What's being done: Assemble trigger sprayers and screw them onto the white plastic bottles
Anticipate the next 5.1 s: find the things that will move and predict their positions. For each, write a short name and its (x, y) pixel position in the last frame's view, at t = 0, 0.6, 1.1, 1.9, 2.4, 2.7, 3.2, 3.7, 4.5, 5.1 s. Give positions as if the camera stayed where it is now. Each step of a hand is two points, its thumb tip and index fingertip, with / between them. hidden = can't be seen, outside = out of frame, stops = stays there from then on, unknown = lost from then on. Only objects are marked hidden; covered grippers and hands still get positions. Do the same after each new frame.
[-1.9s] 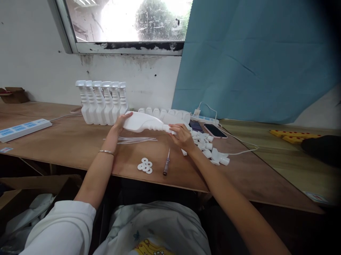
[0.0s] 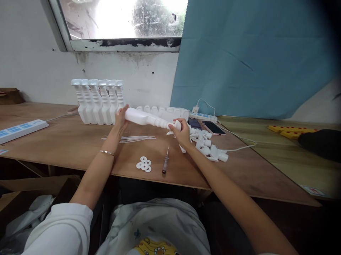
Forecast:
white plastic bottle: (144, 118) (146, 114) (142, 114) (140, 115) (139, 113) (140, 113) (152, 117) (157, 122) (155, 116) (123, 108)
white trigger sprayer: (176, 128) (177, 133) (175, 131) (175, 130) (177, 124) (175, 122) (191, 125) (193, 123) (191, 118) (112, 78)
right hand: (171, 125)/(174, 122) (174, 120)/(174, 124) (169, 124)/(170, 128) (172, 121)/(171, 122) (174, 123)/(174, 124) (175, 119)/(175, 128) (168, 127)/(176, 111) (174, 122)/(179, 114) (171, 123)/(176, 109) (165, 127)/(170, 114)

